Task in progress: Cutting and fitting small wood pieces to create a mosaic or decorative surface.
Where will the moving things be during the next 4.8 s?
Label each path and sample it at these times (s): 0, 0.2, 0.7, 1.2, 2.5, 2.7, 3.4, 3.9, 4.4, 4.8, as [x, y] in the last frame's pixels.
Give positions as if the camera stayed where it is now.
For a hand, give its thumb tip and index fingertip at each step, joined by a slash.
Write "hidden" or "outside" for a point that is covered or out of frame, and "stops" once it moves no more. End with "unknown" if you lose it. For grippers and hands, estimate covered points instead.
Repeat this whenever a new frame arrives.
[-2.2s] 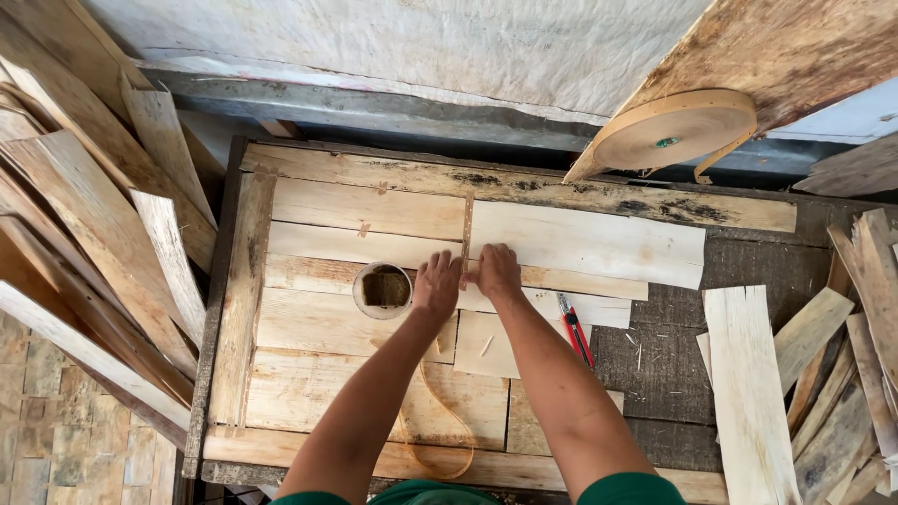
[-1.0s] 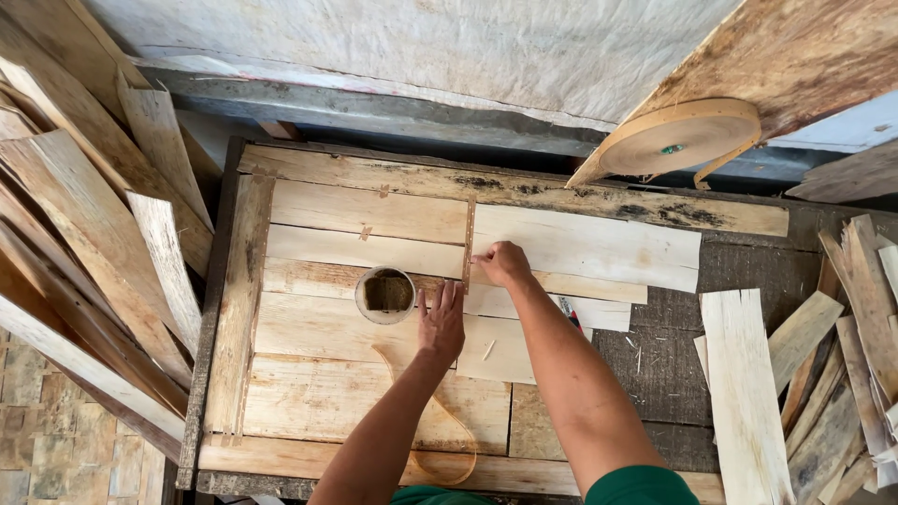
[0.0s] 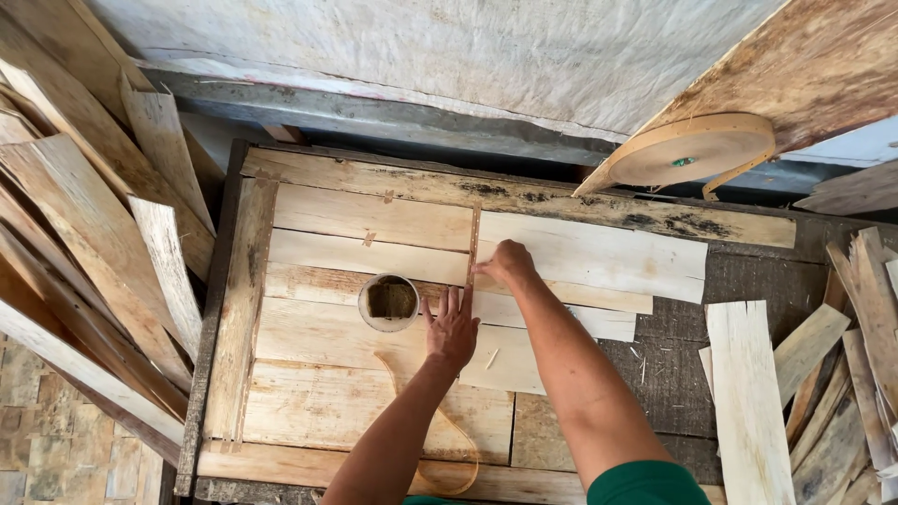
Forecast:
red utility knife: [593, 347] [593, 347] [593, 347] [593, 347] [593, 347] [593, 347] [600, 349] [573, 331] [518, 300] [516, 286]
left hand: [476, 319]/[466, 284] [477, 324]/[467, 287] [475, 310]/[468, 265] [478, 309]/[466, 261] [464, 330]/[473, 290] [468, 328]/[474, 293] [451, 318]/[460, 283] [481, 332]/[467, 302] [487, 331]/[474, 297] [498, 339]/[481, 295]
right hand: [469, 273]/[502, 264] [467, 272]/[503, 266] [468, 272]/[504, 264] [462, 257]/[498, 277] [480, 268]/[494, 272] [530, 276]/[529, 272] [572, 340]/[586, 319] [556, 337]/[562, 311] [515, 325]/[504, 301] [512, 317]/[514, 292]

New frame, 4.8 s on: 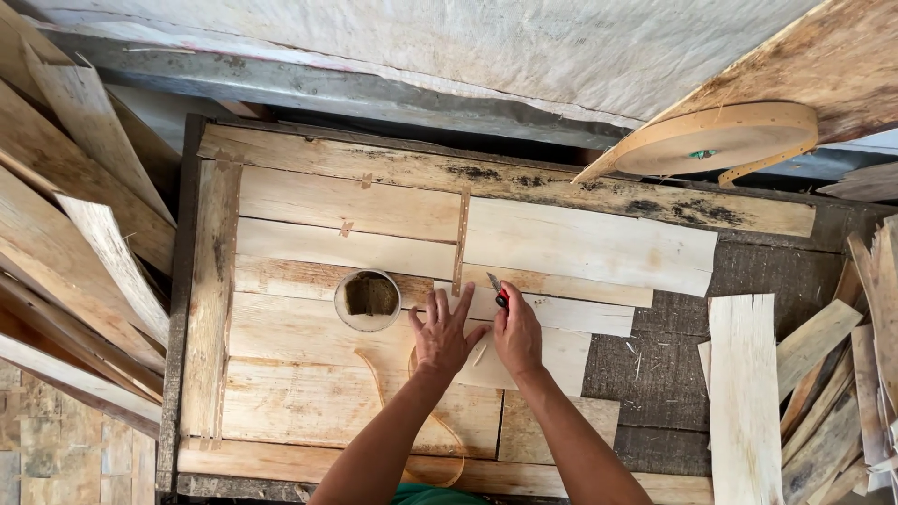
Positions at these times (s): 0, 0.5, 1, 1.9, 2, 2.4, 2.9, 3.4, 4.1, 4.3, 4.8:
red utility knife: [501, 296] [504, 297] [518, 308] [515, 304] [515, 304] [516, 304] [518, 303] [522, 300] [527, 300] stops
right hand: [502, 308]/[505, 282] [504, 307]/[506, 279] [510, 311]/[492, 288] [509, 307]/[486, 284] [511, 306]/[485, 283] [512, 308]/[486, 284] [511, 306]/[485, 285] [516, 306]/[489, 284] [521, 307]/[494, 285] stops

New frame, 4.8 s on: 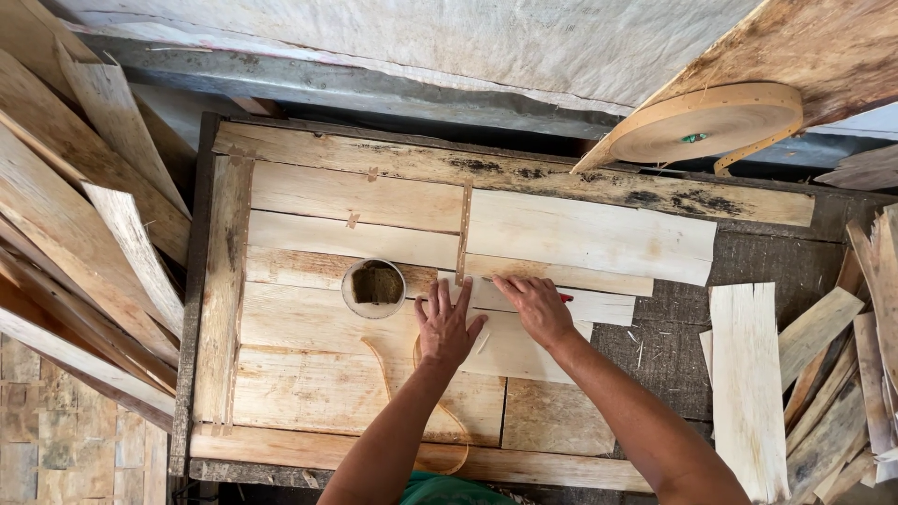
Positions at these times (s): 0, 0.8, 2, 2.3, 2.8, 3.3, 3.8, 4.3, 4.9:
red utility knife: [529, 289] [534, 288] [559, 293] [565, 297] [515, 290] [515, 289] [519, 290] [533, 291] [551, 292]
right hand: [523, 296]/[498, 274] [527, 296]/[502, 274] [552, 298]/[528, 276] [564, 300]/[530, 279] [510, 293]/[486, 273] [511, 294]/[486, 272] [513, 296]/[489, 273] [530, 298]/[504, 275] [544, 298]/[521, 275]

